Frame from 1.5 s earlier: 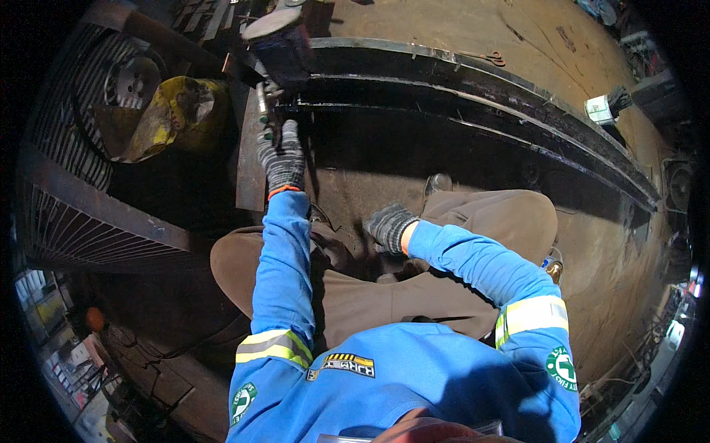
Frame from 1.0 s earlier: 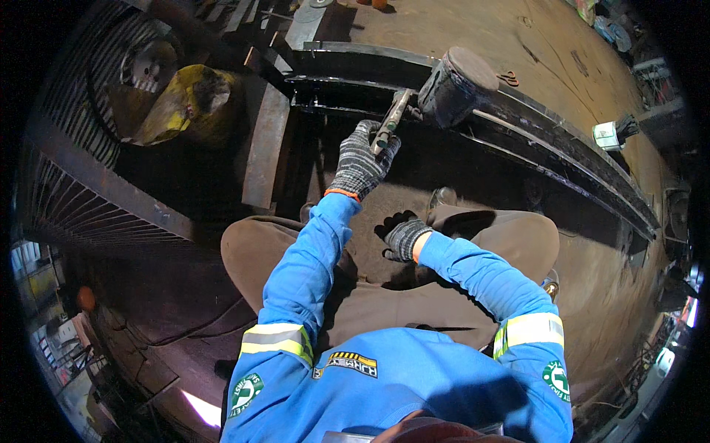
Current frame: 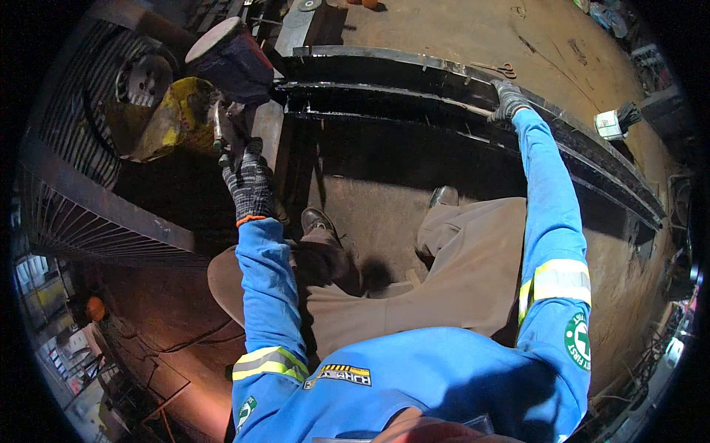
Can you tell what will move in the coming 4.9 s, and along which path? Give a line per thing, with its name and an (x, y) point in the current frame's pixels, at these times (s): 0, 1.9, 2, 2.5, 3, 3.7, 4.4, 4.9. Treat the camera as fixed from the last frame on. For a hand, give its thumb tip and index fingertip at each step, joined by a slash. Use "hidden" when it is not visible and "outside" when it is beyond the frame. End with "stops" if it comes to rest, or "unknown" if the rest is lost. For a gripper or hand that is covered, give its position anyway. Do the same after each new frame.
paint spray gun with cup: (231, 89) (422, 136) (408, 131) (242, 115) (283, 124) (311, 130) (431, 166) (391, 147)
long dark steel beam: (460, 89) (404, 81) (404, 81) (459, 94) (438, 83) (422, 83) (455, 94) (455, 94)
left hand: (259, 145)/(249, 140) (381, 184)/(368, 171) (368, 178)/(358, 170) (261, 179)/(261, 174) (294, 190)/(280, 180) (290, 185)/(297, 186) (390, 205)/(377, 195) (360, 203)/(344, 193)
right hand: (495, 125)/(495, 82) (373, 261)/(372, 249) (373, 267)/(372, 250) (483, 110)/(480, 66) (488, 123)/(493, 83) (487, 123)/(489, 79) (492, 191)/(518, 166) (332, 297)/(312, 281)

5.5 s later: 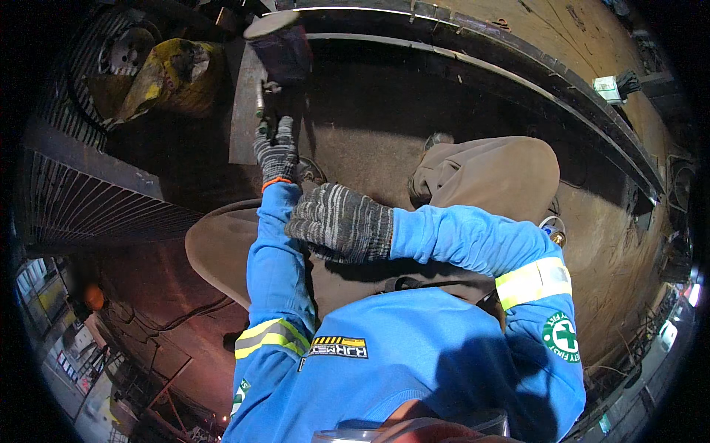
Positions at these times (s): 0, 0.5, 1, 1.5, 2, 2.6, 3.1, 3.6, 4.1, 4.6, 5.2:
paint spray gun with cup: (276, 69) (418, 108) (410, 102) (420, 108) (421, 117) (412, 100) (307, 56) (459, 123) (429, 93) (344, 56) (457, 99)
left hand: (288, 119)/(274, 121) (378, 144)/(361, 132) (373, 145)/(356, 128) (364, 147)/(360, 131) (371, 144)/(364, 128) (369, 142)/(359, 130) (318, 105)/(303, 94) (411, 148)/(398, 134) (392, 134)/(377, 126) (343, 108)/(326, 106) (412, 127)/(400, 114)
right hand: (312, 244)/(289, 231) (324, 238)/(305, 222) (324, 244)/(305, 230) (331, 243)/(314, 230) (341, 236)/(326, 224) (343, 239)/(336, 231) (343, 232)/(342, 227) (357, 236)/(357, 230) (364, 234)/(362, 227) (355, 230)/(354, 225) (365, 235)/(366, 230)

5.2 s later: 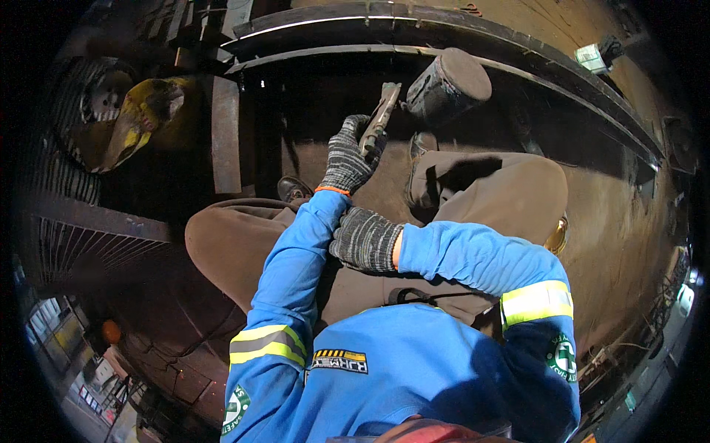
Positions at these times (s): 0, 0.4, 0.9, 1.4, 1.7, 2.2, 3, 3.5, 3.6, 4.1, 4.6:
paint spray gun with cup: (424, 97) (322, 62) (217, 83) (340, 57) (316, 56) (222, 74) (443, 94) (337, 56) (306, 50) (402, 69) (393, 68)
left hand: (380, 135)/(367, 123) (304, 118)/(299, 123) (240, 128)/(228, 131) (314, 116)/(300, 110) (295, 118)/(281, 116) (243, 123)/(229, 127) (396, 131)/(382, 118) (328, 113)/(309, 113) (312, 111)/(292, 109) (368, 119)/(352, 118) (363, 125)/(345, 119)
right hand: (344, 253)/(346, 247) (334, 251)/(331, 245) (325, 254)/(322, 248) (325, 253)/(323, 250) (324, 254)/(323, 251) (324, 253)/(320, 249) (354, 254)/(357, 247) (344, 250)/(343, 244) (342, 250)/(341, 243) (357, 255)/(356, 245) (354, 252)/(354, 243)

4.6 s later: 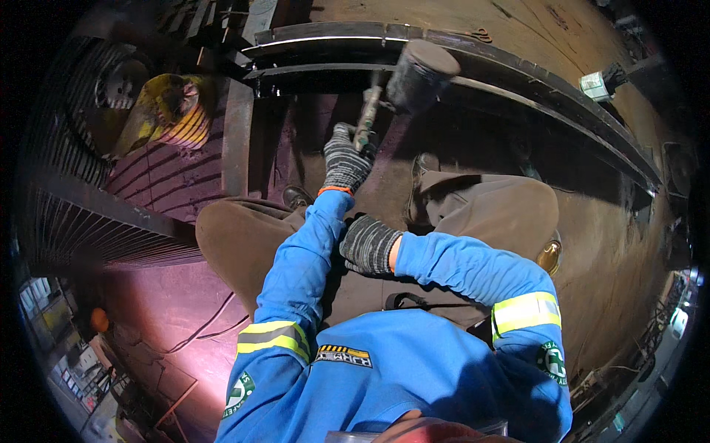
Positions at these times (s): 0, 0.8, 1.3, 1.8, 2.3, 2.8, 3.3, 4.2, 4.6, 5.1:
paint spray gun with cup: (402, 89) (191, 109) (177, 141) (179, 151) (185, 149) (203, 138) (224, 116) (400, 127) (360, 107) (251, 111)
long dark steel beam: (472, 60) (445, 52) (434, 55) (437, 51) (440, 53) (434, 56) (414, 52) stops
left hand: (370, 141)/(353, 133) (232, 169)/(225, 152) (227, 189)/(224, 178) (236, 187)/(233, 174) (238, 174)/(240, 171) (251, 184)/(252, 185) (245, 172)/(239, 159) (356, 163)/(346, 149) (332, 159)/(318, 156) (262, 156)/(251, 165)
right hand: (353, 262)/(353, 253) (472, 57)/(472, 21) (461, 64)/(460, 39) (464, 70)/(464, 37) (467, 74)/(467, 38) (462, 84)/(462, 45) (397, 116)/(387, 72) (357, 252)/(350, 235) (357, 247)/(351, 232) (346, 250)/(341, 240)

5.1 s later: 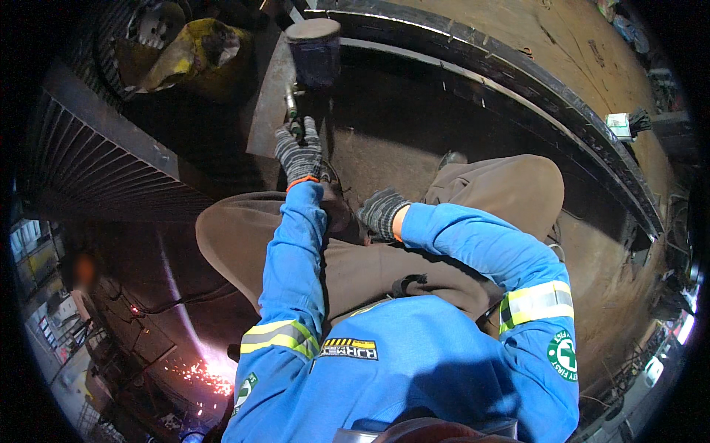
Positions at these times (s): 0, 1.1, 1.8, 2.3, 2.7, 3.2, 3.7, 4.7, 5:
paint spray gun with cup: (308, 71) (494, 148) (389, 67) (354, 56) (331, 56) (447, 107) (452, 110) (243, 74) (240, 72)
left hand: (309, 119)/(295, 126) (447, 164)/(437, 147) (369, 119)/(353, 114) (350, 104)/(336, 103) (336, 105)/(323, 104) (407, 142)/(395, 135) (410, 144)/(398, 139) (284, 134)/(278, 124) (274, 133)/(269, 125)
right hand: (376, 230)/(371, 219) (400, 234)/(393, 213) (398, 228)/(389, 218) (395, 226)/(389, 215) (391, 229)/(389, 215) (397, 232)/(394, 215) (396, 230)/(391, 213) (514, 86)/(509, 56) (515, 78)/(505, 46)

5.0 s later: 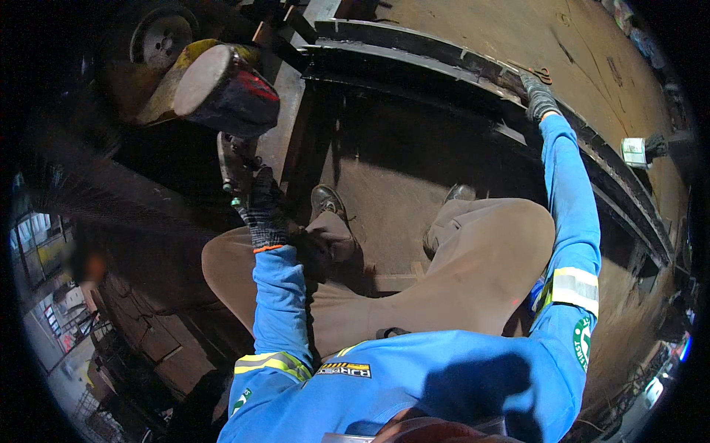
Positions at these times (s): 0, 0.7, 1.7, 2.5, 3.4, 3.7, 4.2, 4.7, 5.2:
paint spray gun with cup: (231, 113) (287, 60) (493, 156) (332, 68) (458, 105) (496, 158) (312, 68) (295, 58) (455, 89)
long dark steel beam: (488, 80) (485, 77) (515, 125) stops
left hand: (267, 178)/(262, 168) (290, 117)/(277, 115) (433, 184)/(421, 166) (318, 126)/(312, 128) (403, 149)/(388, 143) (435, 177)/(426, 160) (306, 129)/(300, 131) (302, 111)/(292, 114) (405, 131)/(399, 130)
right hand: (530, 108)/(521, 72) (531, 84)/(533, 53) (401, 261)/(399, 241) (391, 258)/(389, 240) (398, 256)/(396, 237) (397, 256)/(397, 236) (390, 257)/(386, 239) (391, 251)/(389, 238) (401, 253)/(399, 234)

